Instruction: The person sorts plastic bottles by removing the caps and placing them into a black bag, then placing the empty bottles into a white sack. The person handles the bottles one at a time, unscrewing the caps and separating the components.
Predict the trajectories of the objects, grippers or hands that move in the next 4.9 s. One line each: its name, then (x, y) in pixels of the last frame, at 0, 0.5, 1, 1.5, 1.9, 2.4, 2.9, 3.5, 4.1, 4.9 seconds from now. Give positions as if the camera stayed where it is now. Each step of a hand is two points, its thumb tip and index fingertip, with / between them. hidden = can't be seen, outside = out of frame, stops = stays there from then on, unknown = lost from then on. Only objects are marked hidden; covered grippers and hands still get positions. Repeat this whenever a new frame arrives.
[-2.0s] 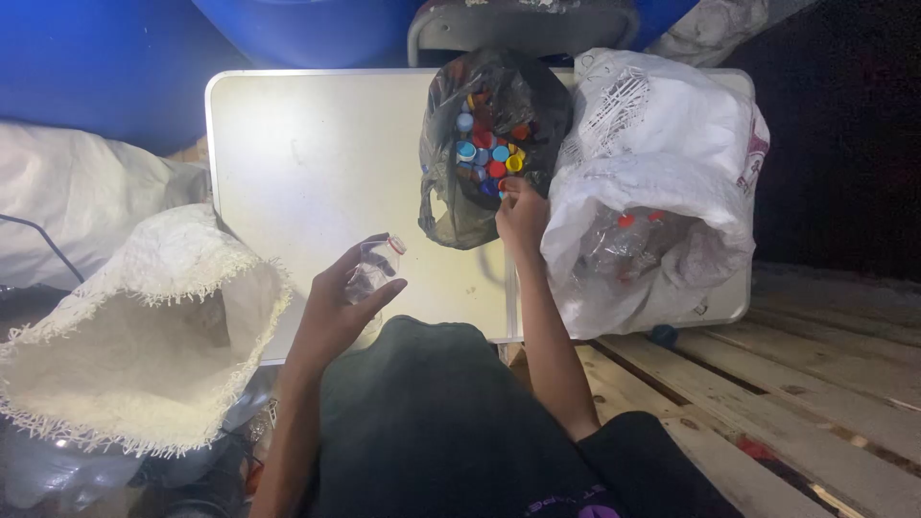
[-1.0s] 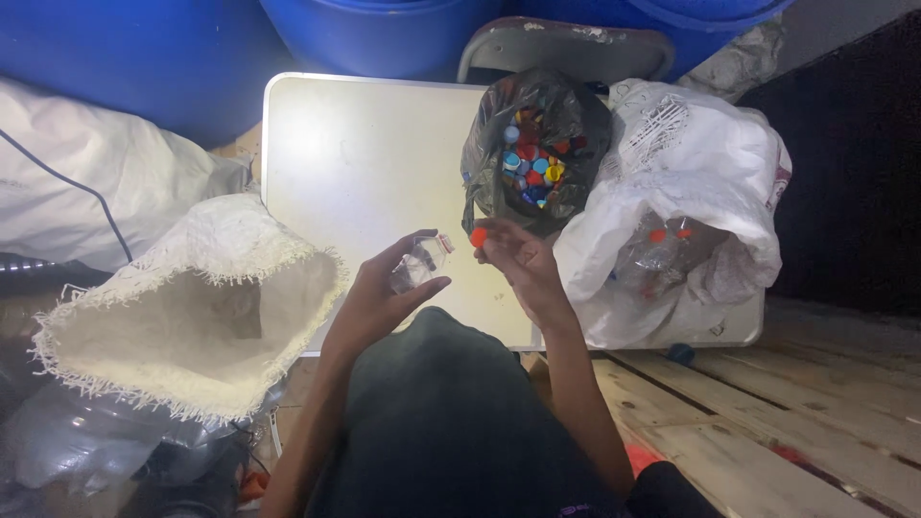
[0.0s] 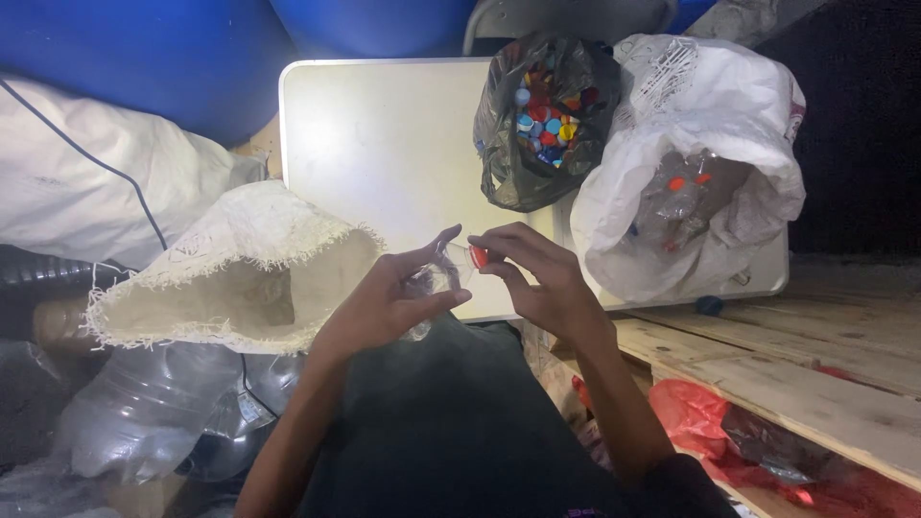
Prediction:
clear plastic bottle with red neck ring: (433, 279) (446, 289) (441, 302) (444, 296) (471, 297) (553, 263) (673, 267) hidden hidden hidden
red bottle cap: (479, 256) (487, 274) (495, 285) (490, 277) (503, 279) (581, 247) (719, 249) hidden hidden hidden
left hand: (461, 301)/(461, 242) (467, 316)/(472, 238) (478, 329)/(489, 234) (480, 330)/(484, 229) (477, 327)/(499, 254) (592, 288)/(599, 228) (649, 281)/(639, 228) (474, 242)/(476, 235) (286, 297)/(297, 303) (275, 275)/(255, 270)
right hand: (487, 267)/(474, 239) (495, 286)/(486, 262) (510, 290)/(492, 268) (495, 279)/(492, 261) (509, 282)/(491, 270) (584, 277)/(560, 252) (644, 280)/(658, 265) (663, 185)/(666, 169) (455, 243)/(440, 252) (165, 213)/(123, 170)

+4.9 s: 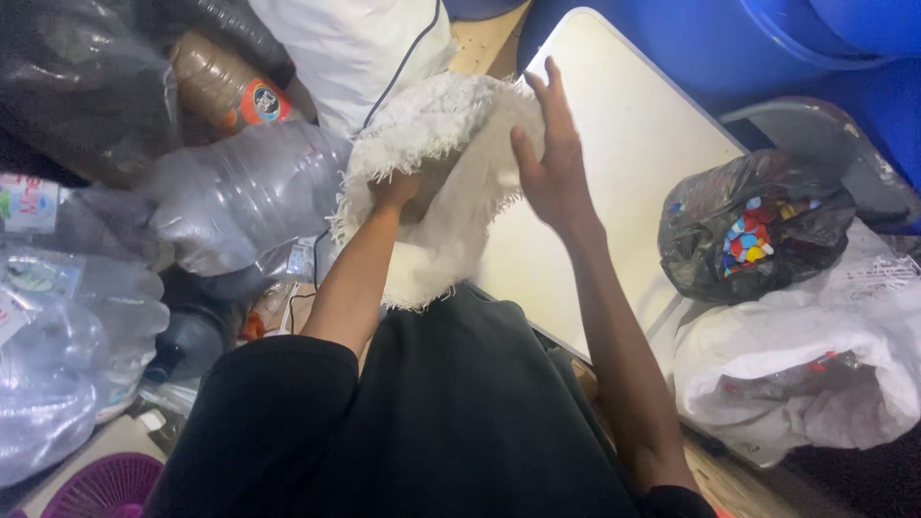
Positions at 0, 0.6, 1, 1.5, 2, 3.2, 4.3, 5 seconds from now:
clear plastic bottle with blue neck ring: hidden hidden (428, 166) (523, 288) (666, 339) (680, 335) (697, 362) (597, 400)
dark blue bottle cap: hidden hidden hidden hidden hidden (736, 284) (736, 349) (671, 438)
left hand: (421, 170)/(408, 151) (416, 185)/(407, 166) (443, 207)/(426, 208) (465, 323)/(473, 302) (593, 336)/(603, 287) (667, 362)/(708, 295) (663, 392)/(740, 320) (574, 430)/(632, 373)
right hand: (520, 129)/(536, 68) (534, 213)/(522, 194) (524, 253)/(509, 243) (600, 314)/(583, 265) (691, 363)/(682, 342) (728, 283)/(742, 285) (725, 374)/(744, 343) (660, 446)/(689, 422)

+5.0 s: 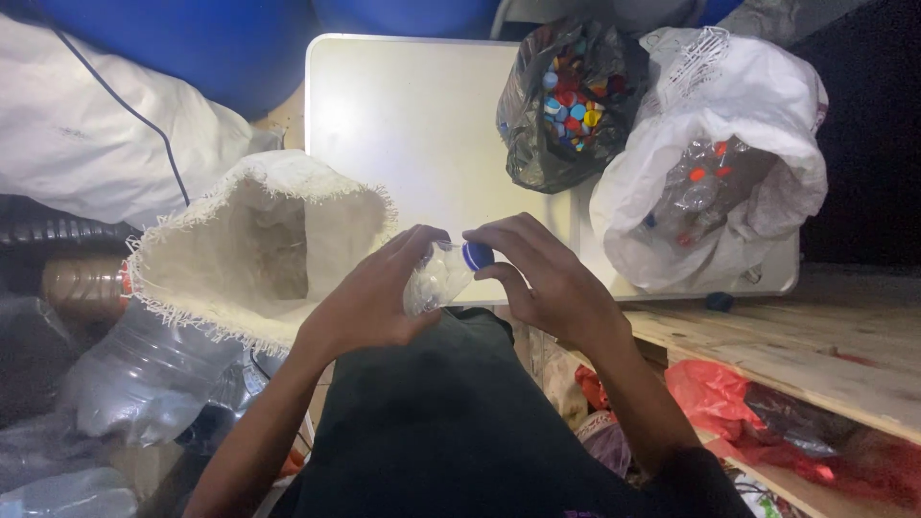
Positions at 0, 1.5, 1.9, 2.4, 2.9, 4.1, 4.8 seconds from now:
clear plastic bottle with blue neck ring: (435, 279) (469, 249) (498, 256) (578, 257) (708, 249) hidden hidden
dark blue bottle cap: (479, 255) hidden (538, 264) (614, 254) (770, 219) hidden hidden
left hand: (437, 317)/(444, 237) (463, 269)/(497, 211) (493, 285)/(530, 226) (597, 289)/(616, 214) (690, 265)/(674, 193) (329, 240)/(344, 251) (286, 212)/(287, 216)
right hand: (487, 270)/(470, 229) (516, 241)/(517, 263) (553, 246)/(545, 270) (625, 260)/(603, 261) (661, 270)/(689, 261) (483, 232)/(471, 228) (279, 137)/(252, 60)

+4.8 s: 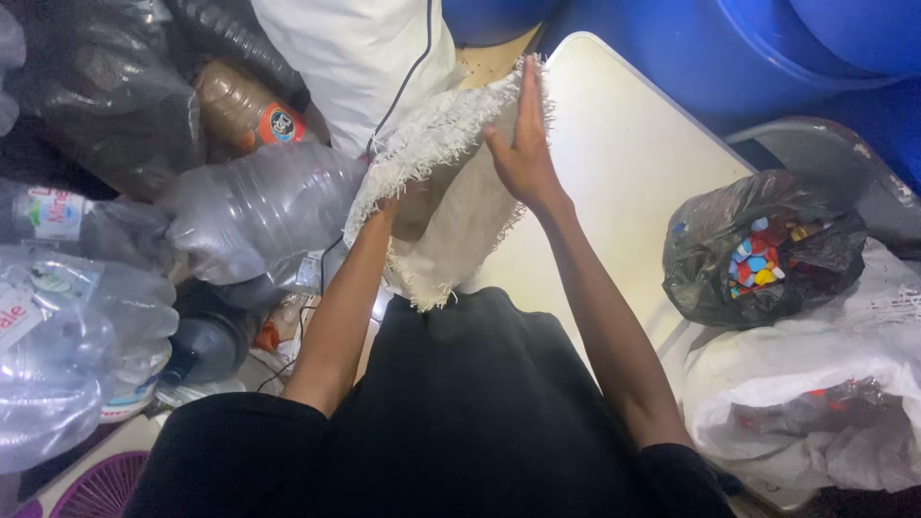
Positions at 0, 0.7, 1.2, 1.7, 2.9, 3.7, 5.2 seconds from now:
clear plastic bottle with red neck ring: hidden hidden hidden (427, 172) (635, 314) (646, 311) (655, 369)
left hand: (425, 157)/(421, 157) (430, 129)/(421, 117) (433, 129)/(416, 123) (407, 175)/(392, 149) (649, 340)/(646, 303) (657, 335)/(666, 276) (649, 402)/(698, 345)
right hand: (495, 131)/(535, 58) (452, 172)/(440, 149) (451, 196)/(441, 183) (444, 204)/(456, 193) (630, 341)/(639, 322) (752, 293)/(772, 284) (694, 389)/(710, 361)

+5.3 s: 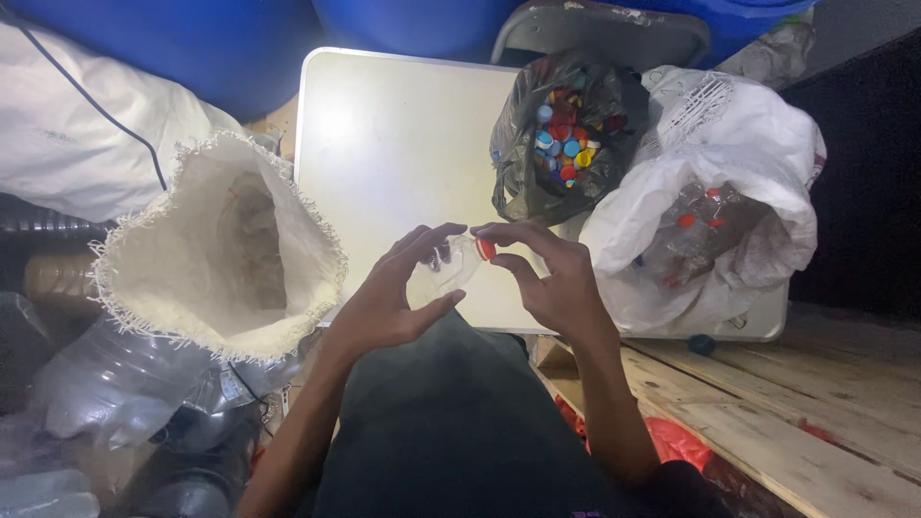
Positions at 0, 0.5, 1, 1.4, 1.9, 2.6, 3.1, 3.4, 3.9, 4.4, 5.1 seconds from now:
clear plastic bottle with red neck ring: (445, 268) (450, 296) (446, 303) (442, 288) (573, 273) (749, 255) hidden hidden hidden hidden hidden
red bottle cap: (486, 249) (504, 286) (499, 302) (509, 300) (597, 223) hidden hidden hidden hidden hidden hidden
left hand: (462, 298)/(463, 225) (469, 333)/(485, 253) (456, 303)/(480, 272) (454, 296)/(493, 269) (609, 289)/(594, 215) (530, 279)/(527, 260) (360, 251)/(359, 241) (230, 266)/(242, 266) (265, 211)/(242, 211) (258, 178)/(248, 169) (284, 302)/(250, 247)
right hand: (494, 258)/(482, 228) (508, 290)/(504, 279) (510, 294)/(507, 313) (524, 289)/(520, 314) (527, 326)/(553, 288) (743, 265)/(767, 267) (699, 242)/(746, 248) (450, 261)/(446, 241) (305, 316)/(289, 310) (361, 304)/(357, 301) (295, 298)/(296, 259)

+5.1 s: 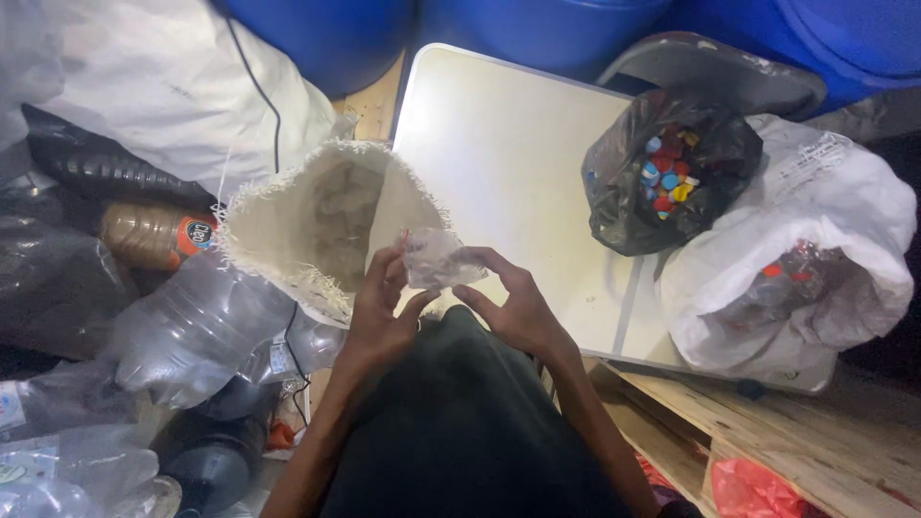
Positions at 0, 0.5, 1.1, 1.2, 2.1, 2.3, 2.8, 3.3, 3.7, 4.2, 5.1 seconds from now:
clear plastic bottle with red neck ring: (440, 259) (570, 258) (617, 236) (618, 230) (647, 220) (630, 244) (625, 299) (605, 318) (598, 323) (678, 327) (844, 318)
red bottle cap: hidden hidden hidden hidden (687, 213) (681, 238) (679, 297) (645, 334) (638, 343) (712, 325) (900, 305)
left hand: (437, 294)/(413, 236) (606, 264)/(566, 209) (631, 220)/(620, 206) (633, 212)/(624, 198) (668, 235)/(664, 186) (650, 259)/(646, 207) (643, 315)/(633, 269) (598, 311)/(606, 279) (588, 310)/(615, 283) (699, 352)/(699, 301) (810, 312)/(804, 260)
right hand: (456, 292)/(456, 255) (588, 330)/(590, 298) (698, 196)/(709, 186) (696, 188)/(708, 179) (688, 227)/(687, 198) (682, 255)/(684, 219) (683, 301)/(684, 292) (660, 323)/(639, 344) (656, 322)/(637, 362) (719, 350)/(678, 344) (845, 336)/(853, 336)

